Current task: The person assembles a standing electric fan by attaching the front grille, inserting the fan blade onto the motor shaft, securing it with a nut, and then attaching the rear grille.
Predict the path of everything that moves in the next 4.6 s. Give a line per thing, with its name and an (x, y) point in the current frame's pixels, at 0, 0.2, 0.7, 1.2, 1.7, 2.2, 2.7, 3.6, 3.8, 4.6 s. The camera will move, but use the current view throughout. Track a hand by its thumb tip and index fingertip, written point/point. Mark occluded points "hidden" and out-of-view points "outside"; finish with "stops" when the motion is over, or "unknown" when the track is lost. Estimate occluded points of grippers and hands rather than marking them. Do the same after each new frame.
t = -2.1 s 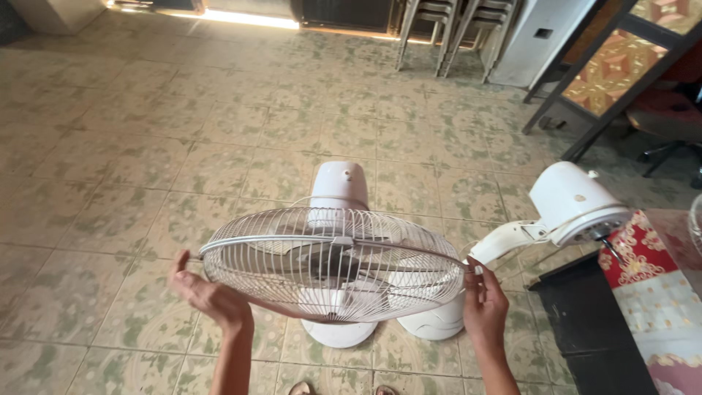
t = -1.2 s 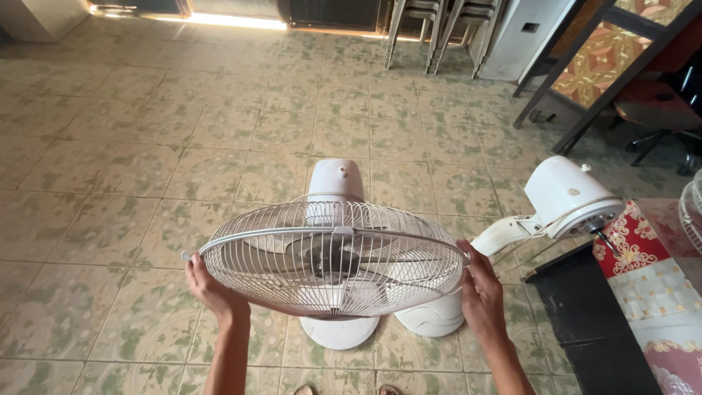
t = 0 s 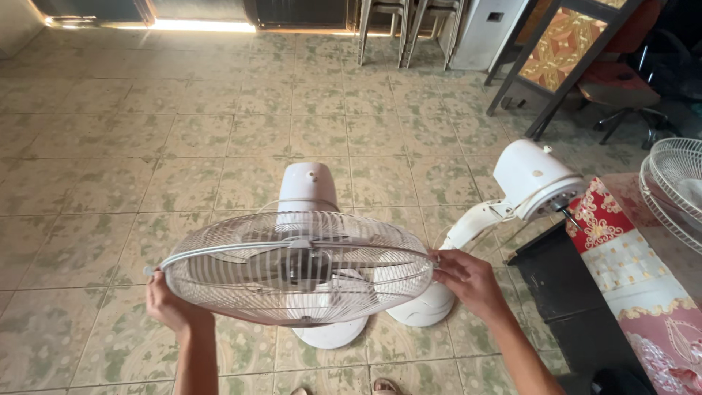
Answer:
white standing fan with wire cage: (304, 264) (303, 267) (303, 272) (307, 273) (307, 271) (311, 266) (319, 270) (290, 276) (240, 289) (281, 274)
left hand: (158, 278)/(167, 267) (154, 277)/(162, 267) (133, 283)/(148, 266) (134, 281)/(150, 265) (137, 276)/(152, 263) (134, 274)/(151, 275) (173, 273)/(191, 271) (204, 280)/(212, 273) (171, 256)/(211, 250) (199, 275)/(207, 276)
right hand: (433, 276)/(431, 255) (431, 275)/(431, 259) (437, 265)/(428, 265) (431, 270)/(411, 237) (435, 270)/(408, 246) (439, 252)/(414, 245) (428, 219)/(414, 218) (241, 262)/(247, 234) (243, 262)/(250, 236) (249, 251)/(259, 232)

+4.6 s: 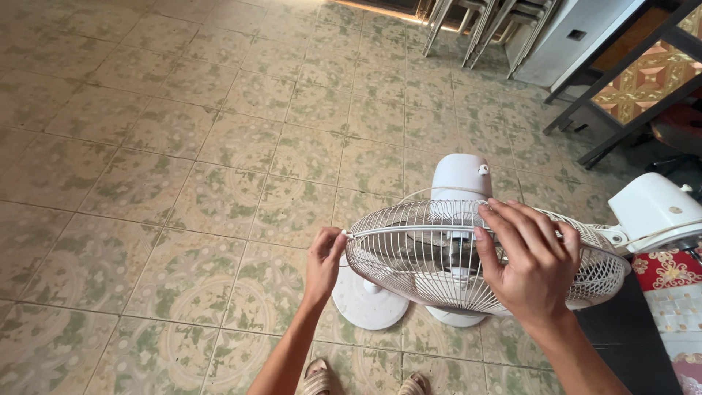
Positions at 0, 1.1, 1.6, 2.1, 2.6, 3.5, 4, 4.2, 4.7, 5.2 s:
white standing fan with wire cage: (463, 253) (469, 253) (467, 254) (465, 251) (465, 248) (443, 251) (446, 249) (447, 249) (449, 249) (436, 263)
left hand: (343, 237)/(346, 239) (348, 233)/(342, 228) (347, 233)/(345, 225) (398, 288)/(334, 227) (386, 283)/(338, 227) (350, 250)/(361, 238) (354, 253)/(360, 236) (366, 248)/(370, 238) (354, 251)/(365, 238) (327, 265)/(348, 252)
right hand: (479, 228)/(484, 211) (480, 223)/(490, 214) (475, 223)/(488, 215) (468, 222)/(483, 221) (467, 218)/(485, 221) (444, 222)/(464, 219) (446, 217)/(465, 215) (447, 217)/(467, 216) (461, 215)/(469, 208) (629, 235)/(603, 230)

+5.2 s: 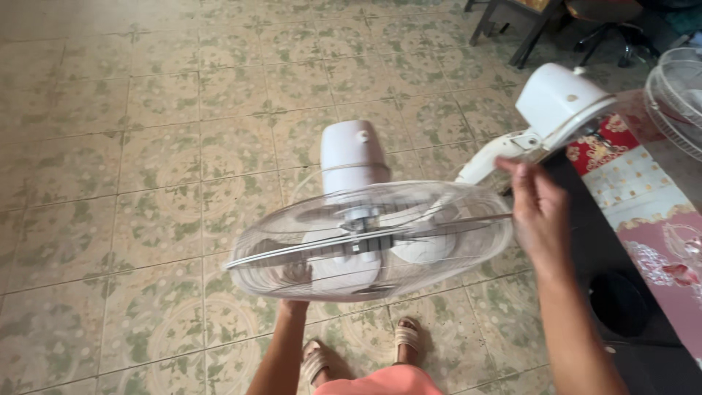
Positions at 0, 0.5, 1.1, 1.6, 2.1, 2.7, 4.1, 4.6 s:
white standing fan with wire cage: (362, 237) (350, 234) (342, 233) (362, 231) (387, 223) (397, 220) (395, 220) (397, 249)
left hand: (268, 265)/(287, 243) (302, 284)/(308, 266) (404, 289)/(376, 293) (497, 255)/(493, 245) (535, 207)/(510, 173) (540, 194)/(514, 182) (542, 197)/(541, 172) (511, 235)/(505, 216)
right hand: (517, 167)/(498, 165) (505, 190)/(471, 195) (432, 232)/(414, 230) (406, 227)/(398, 230) (426, 203)/(407, 208) (441, 194)/(417, 190) (486, 187)/(448, 182) (535, 161)/(511, 161)

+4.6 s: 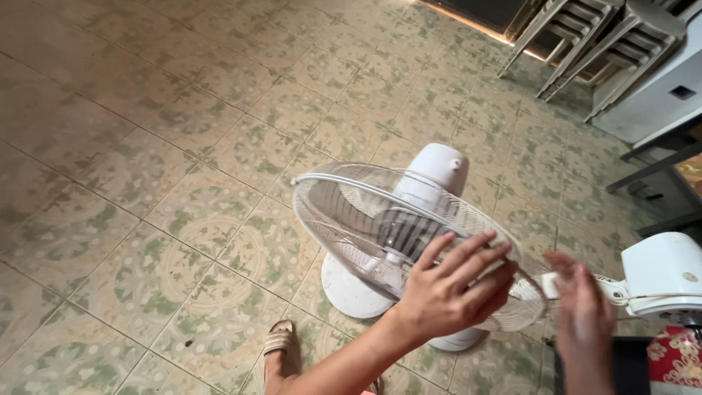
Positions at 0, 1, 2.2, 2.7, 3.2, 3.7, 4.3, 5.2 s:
white standing fan with wire cage: (408, 234) (450, 266) (455, 293) (450, 285) (448, 290) (444, 291) (422, 277) (400, 244)
left hand: (507, 288)/(511, 264) (324, 233)/(333, 249) (357, 240)/(365, 240) (361, 232)/(371, 231) (364, 226)/(374, 226) (364, 229)/(375, 230) (349, 222)/(362, 220) (370, 181)/(385, 168)
right hand: (583, 273)/(562, 262) (402, 203)/(409, 196) (430, 223)/(445, 217) (419, 191)/(430, 189) (423, 213)/(436, 202) (432, 231)/(443, 221) (399, 179)/(406, 166) (432, 187)/(435, 182)

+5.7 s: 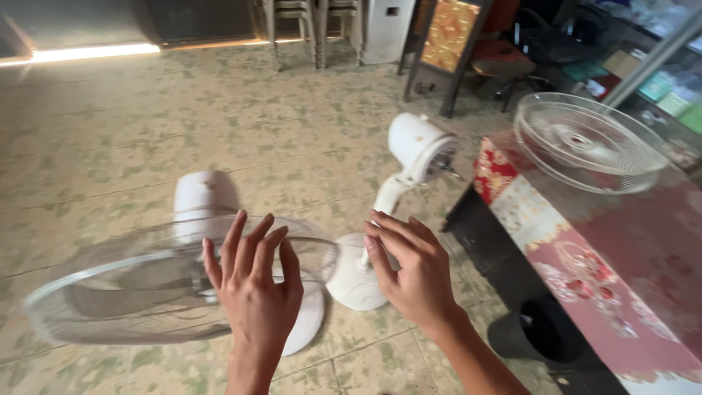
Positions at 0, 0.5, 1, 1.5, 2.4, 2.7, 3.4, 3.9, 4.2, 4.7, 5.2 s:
round white rear wire grille: (581, 138) (581, 138) (581, 138) (581, 138) (561, 146) (554, 140) (520, 141) (442, 183) (413, 199) (404, 196) (405, 192)
left hand: (283, 243)/(283, 232) (490, 225)/(489, 212) (568, 172)/(569, 164) (575, 157)/(570, 147) (524, 173)/(518, 168) (524, 162)/(515, 157) (508, 171)/(499, 163) (423, 225)/(413, 216) (380, 238)/(367, 232) (359, 229)/(352, 224) (361, 228)/(354, 223)
right hand: (369, 242)/(369, 228) (525, 231)/(524, 221) (587, 185)/(589, 179) (617, 167)/(614, 167) (634, 161)/(633, 161) (634, 159)/(644, 150) (613, 123)/(637, 109) (524, 163)/(524, 165) (504, 171)/(504, 177) (496, 172)/(495, 176) (495, 167)/(496, 171)

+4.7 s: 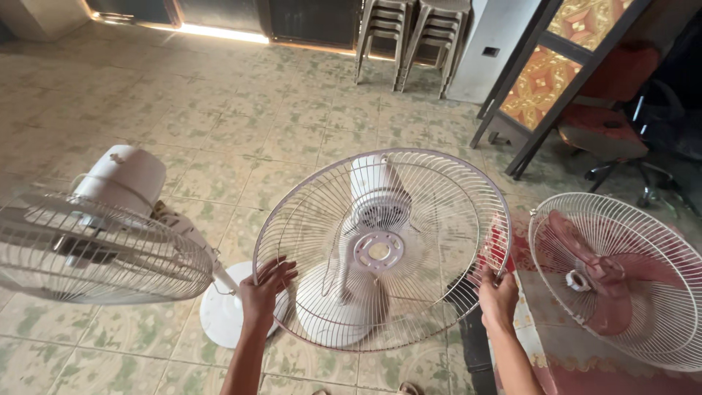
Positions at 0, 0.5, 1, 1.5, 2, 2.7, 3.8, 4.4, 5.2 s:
round white rear wire grille: (378, 250) (383, 246) (383, 237) (385, 228) stops
left hand: (283, 266)/(285, 257) (287, 265)/(289, 258) (293, 258)/(293, 250) (296, 246)/(296, 240) (296, 244)/(296, 238) (296, 243)/(295, 237) (298, 243)/(297, 237) (299, 245)/(297, 239) (299, 239)/(297, 234)
right hand: (486, 266)/(486, 270) (490, 260)/(492, 265) (487, 245)/(488, 249) (486, 240)/(488, 248) (484, 238)/(487, 246) (482, 237)/(487, 248) (482, 237)/(486, 248) (482, 232)/(488, 243) (480, 231)/(484, 238)

